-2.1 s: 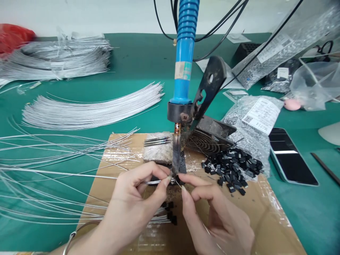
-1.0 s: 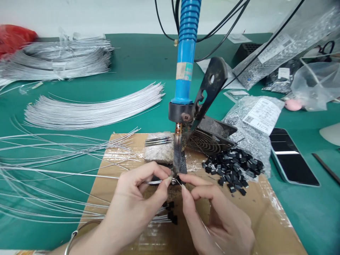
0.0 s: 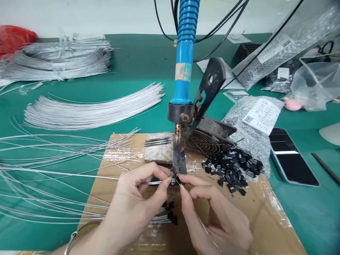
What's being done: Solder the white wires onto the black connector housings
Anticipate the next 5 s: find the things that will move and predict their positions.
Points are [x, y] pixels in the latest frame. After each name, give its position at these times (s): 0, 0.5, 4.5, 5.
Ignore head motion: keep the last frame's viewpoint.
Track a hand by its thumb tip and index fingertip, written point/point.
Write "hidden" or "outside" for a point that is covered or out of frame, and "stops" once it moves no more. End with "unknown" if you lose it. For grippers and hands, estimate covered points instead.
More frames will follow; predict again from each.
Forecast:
white wire pair with black connector: [90, 176] [92, 177] [86, 230] [86, 230]
white wire pair: hidden hidden [43, 165] [64, 185]
thin solder wire: [202, 225] [203, 222] hidden [186, 233]
left hand: [170, 178]/[175, 187] [170, 177]/[172, 184] [76, 155]/[84, 151] [84, 191]/[100, 184]

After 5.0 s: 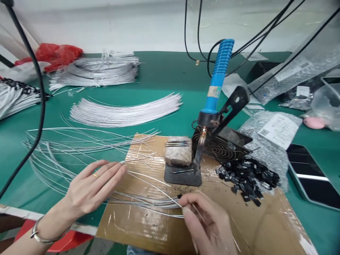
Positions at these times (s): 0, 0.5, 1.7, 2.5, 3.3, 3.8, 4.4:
white wire pair: [109, 166] [111, 169] [117, 177] [120, 177] [126, 179] [126, 177] [127, 174]
black connector housing: hidden hidden hidden [224, 180] [221, 192] [224, 194] [203, 195]
thin solder wire: [205, 222] [201, 225] [258, 219] [259, 223] [262, 229] [254, 226] [234, 218]
left hand: [116, 175]/[129, 171] [123, 184]/[142, 173] [178, 197]/[174, 211] [182, 199]/[181, 213] [182, 195]/[180, 210] [184, 194]/[181, 208] [184, 193]/[183, 205]
right hand: [176, 201]/[176, 214] [173, 199]/[177, 221] [253, 194]/[232, 205] [227, 182]/[225, 182] [225, 193]/[225, 191] [223, 196]/[223, 194] [206, 194]/[202, 196]

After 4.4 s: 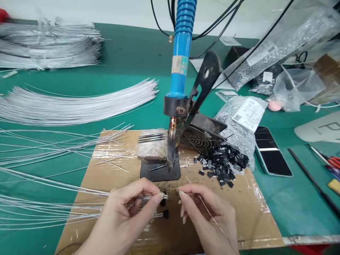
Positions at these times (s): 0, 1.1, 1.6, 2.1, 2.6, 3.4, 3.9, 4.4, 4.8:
white wire pair: [80, 189] [84, 186] [85, 184] [85, 178] [85, 173] [83, 169] [82, 169] stops
black connector housing: [179, 193] [171, 194] [173, 191] [173, 181] [171, 174] stops
thin solder wire: [209, 212] [202, 213] [203, 209] [203, 205] [197, 212] [199, 211] [199, 212] stops
left hand: [159, 194]/[158, 208] [165, 194]/[164, 206] [166, 190]/[164, 200] [166, 181]/[164, 189] [166, 175]/[166, 182] [167, 171]/[167, 178] [166, 172]/[168, 179] stops
right hand: [181, 192]/[178, 194] [173, 193]/[169, 195] [195, 190]/[181, 174] [194, 189]/[196, 208] [184, 191]/[188, 208] [185, 189]/[187, 205] [185, 188]/[187, 206] [183, 189]/[187, 206] [182, 190]/[187, 207]

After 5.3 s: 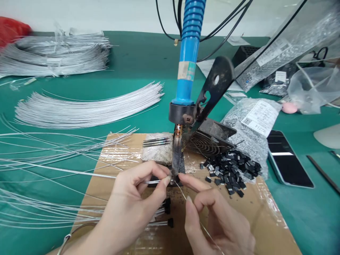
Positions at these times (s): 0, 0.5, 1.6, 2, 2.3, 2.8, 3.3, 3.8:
right hand: [187, 198]/[192, 219] [187, 198]/[192, 218] [186, 197]/[191, 218] [185, 199]/[191, 220] [185, 197]/[190, 217] [186, 196]/[188, 215] stops

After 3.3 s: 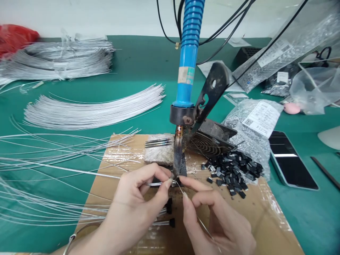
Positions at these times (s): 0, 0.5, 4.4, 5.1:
white wire pair: hidden hidden [61, 180] [68, 193]
thin solder wire: [202, 223] [201, 222] [197, 230] [197, 229]
left hand: [170, 181]/[174, 191] [170, 181]/[174, 190] [109, 201]/[102, 220] [129, 214]/[136, 196]
right hand: [188, 196]/[189, 213] [188, 194]/[188, 212] [153, 225]/[168, 229] [167, 216]/[176, 235]

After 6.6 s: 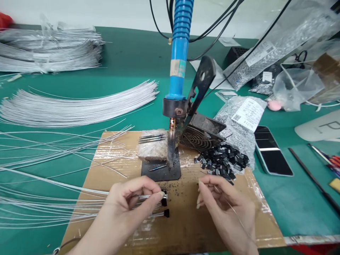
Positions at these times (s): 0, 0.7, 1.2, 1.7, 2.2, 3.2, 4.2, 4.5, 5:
white wire pair: [80, 188] [80, 183] [87, 183] [88, 181] [88, 178] [89, 171] [89, 169] stops
black connector housing: [200, 182] [179, 191] [171, 193] [172, 190] [172, 185] [171, 172] stops
thin solder wire: [235, 215] [210, 211] [201, 212] [201, 209] [192, 192] [197, 204] stops
left hand: [163, 192]/[161, 203] [159, 191]/[158, 203] [165, 194]/[164, 205] [166, 192]/[165, 203] [165, 182]/[164, 191] [166, 171]/[166, 177] stops
right hand: [200, 182]/[198, 186] [181, 187]/[176, 191] [173, 189]/[167, 190] [172, 189]/[167, 188] [197, 184]/[189, 182] [183, 183]/[188, 202] stops

